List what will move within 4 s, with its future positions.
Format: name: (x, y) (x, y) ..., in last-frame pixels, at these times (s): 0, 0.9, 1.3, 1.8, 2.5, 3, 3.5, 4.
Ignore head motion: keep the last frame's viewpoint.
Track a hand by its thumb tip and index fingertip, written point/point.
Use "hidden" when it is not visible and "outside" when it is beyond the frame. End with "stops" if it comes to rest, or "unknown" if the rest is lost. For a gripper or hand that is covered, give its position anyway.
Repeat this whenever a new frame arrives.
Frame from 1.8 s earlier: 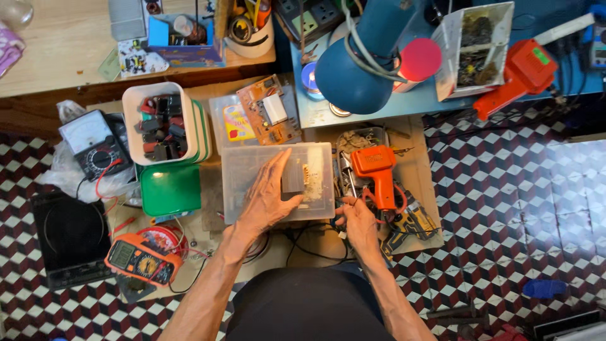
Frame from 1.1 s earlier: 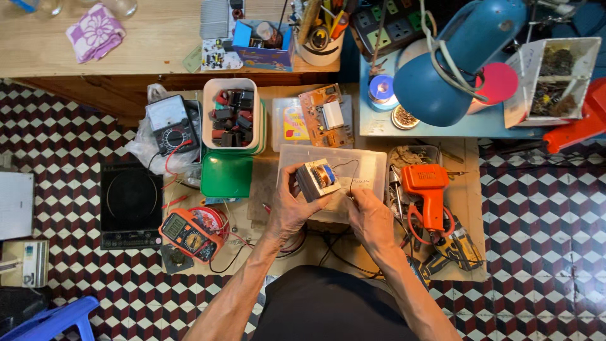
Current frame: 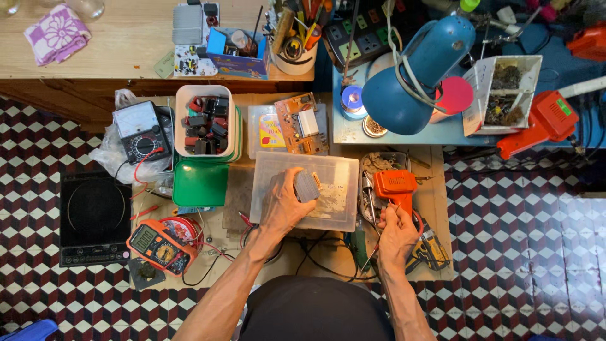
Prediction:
small grey metal transformer: (306, 186) (307, 173) (307, 173) (307, 173) (307, 173) (307, 173) hidden hidden
left hand: (314, 200)/(300, 170) (258, 163)/(261, 154) (279, 188)/(271, 183) (283, 188)/(275, 179) (312, 188)/(317, 178) (375, 228)/(387, 212) outside outside
right hand: (389, 209)/(386, 205) (363, 184)/(377, 167) (339, 203)/(347, 180) (341, 204)/(348, 182) (351, 201)/(358, 186) (385, 242)/(389, 230) outside outside

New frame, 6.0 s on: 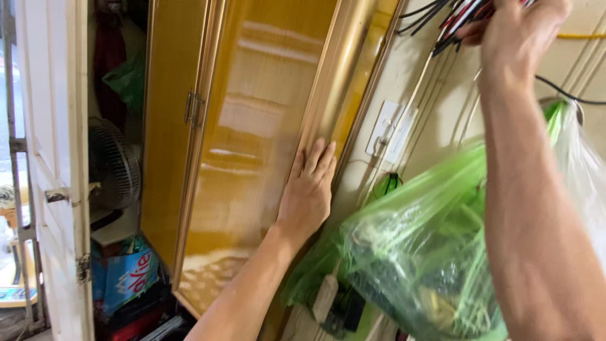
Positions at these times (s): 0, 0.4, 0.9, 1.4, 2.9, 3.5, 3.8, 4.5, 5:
bundle of multicolored heat-shrink tubes: (469, 15) (233, 165) outside hidden hidden hidden hidden hidden hidden
left hand: (325, 184)/(331, 156) (154, 233)/(176, 196) outside unknown
right hand: outside (270, 253)/(276, 221) outside outside unknown

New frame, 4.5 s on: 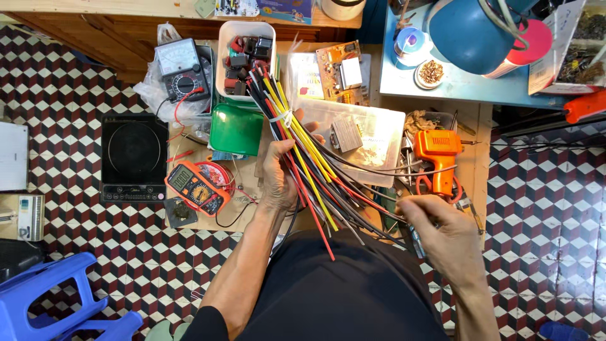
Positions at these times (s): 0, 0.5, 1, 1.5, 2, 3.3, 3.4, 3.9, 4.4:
bundle of multicolored heat-shrink tubes: (303, 161) (301, 158) (289, 161) (236, 194) (264, 183) (278, 176) stops
thin red heat-shrink tube: (365, 197) (353, 189) (350, 182) (301, 204) (291, 208) (300, 161) (298, 161) (293, 162) (294, 156)
red-handled scissors: (436, 189) (436, 189) (436, 189) (436, 189) (436, 189) (443, 196) (435, 192) (432, 194) (417, 198)
orange soldering gun: (439, 152) (439, 152) (439, 152) (439, 152) (439, 152) (439, 152) (439, 152) (452, 152) (448, 151)
left hand: (289, 141)/(300, 113) (285, 138)/(295, 108) (277, 144)/(283, 117) (234, 187)/(229, 171) (262, 164)/(252, 144) (296, 171)/(299, 168) (294, 168)/(296, 167) (288, 168)/(292, 170) (290, 162)/(295, 164)
right hand: (405, 208)/(400, 203) (373, 208)/(371, 197) (373, 193)/(370, 184) (325, 207)/(330, 205) (313, 216)/(313, 212) (445, 202)/(447, 192) (430, 199)/(434, 187) (435, 201)/(455, 187) (418, 209)/(431, 208)

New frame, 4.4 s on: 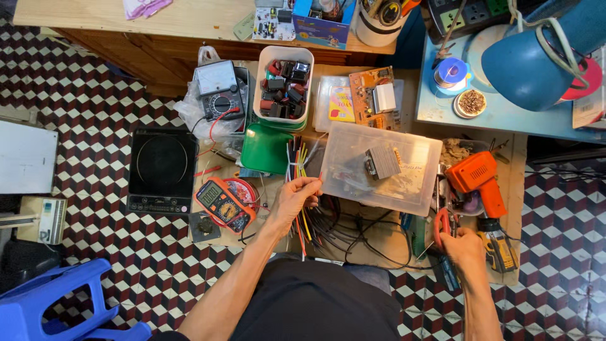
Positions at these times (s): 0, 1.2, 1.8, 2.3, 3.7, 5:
thin red heat-shrink tube: (320, 177) (349, 198) (349, 199) (350, 197) (365, 196) (394, 181)
red-handled scissors: (442, 224) (365, 249) (365, 249) (364, 246) (420, 246) (458, 236)
left hand: (316, 184)/(320, 185) (342, 203)/(343, 198) (342, 204)/(344, 199) (341, 203)/(343, 197) (358, 195)/(360, 191) (388, 182)/(388, 176)
right hand: (443, 235)/(456, 235) (351, 263)/(379, 265) (351, 263)/(378, 264) (351, 262)/(380, 260) (415, 261)/(427, 242) (392, 191)/(391, 187)

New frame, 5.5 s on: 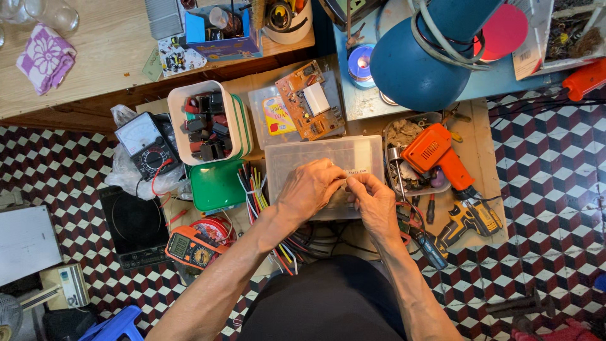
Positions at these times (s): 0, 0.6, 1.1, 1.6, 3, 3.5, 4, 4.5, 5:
thin red heat-shrink tube: hidden hidden (340, 194) (360, 182) stops
left hand: (341, 182)/(342, 177) (346, 173)/(347, 166) (336, 187)/(338, 178) (336, 190)/(308, 155) (339, 195)/(311, 157) stops
right hand: (351, 181)/(346, 183) (358, 180)/(350, 181) (346, 201)/(344, 195) (365, 185)/(363, 182) (364, 184)/(361, 178) (363, 184)/(360, 179) (363, 184)/(360, 179) stops

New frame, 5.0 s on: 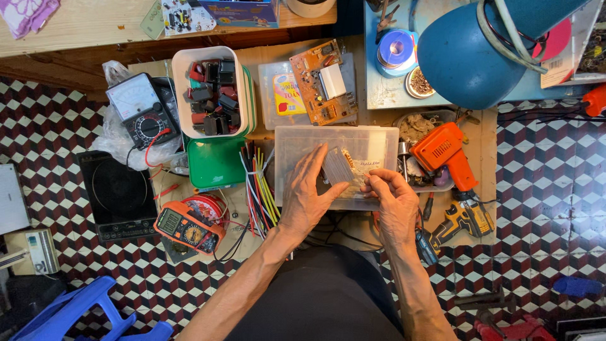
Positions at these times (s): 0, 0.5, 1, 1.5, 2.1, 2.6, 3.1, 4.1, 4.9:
left hand: (346, 188)/(322, 144) (348, 187)/(326, 143) (367, 195)/(368, 187) (357, 173)/(359, 161) (356, 162)/(353, 161) (360, 165)/(355, 163) (361, 167)/(354, 163) (327, 169)/(323, 148) (331, 171)/(325, 149)
right hand: (375, 178)/(371, 173) (378, 178)/(372, 172) (382, 188)/(379, 180) (381, 182)/(373, 177) (370, 177)/(366, 171) (372, 175)/(368, 172) (370, 175)/(364, 172) stops

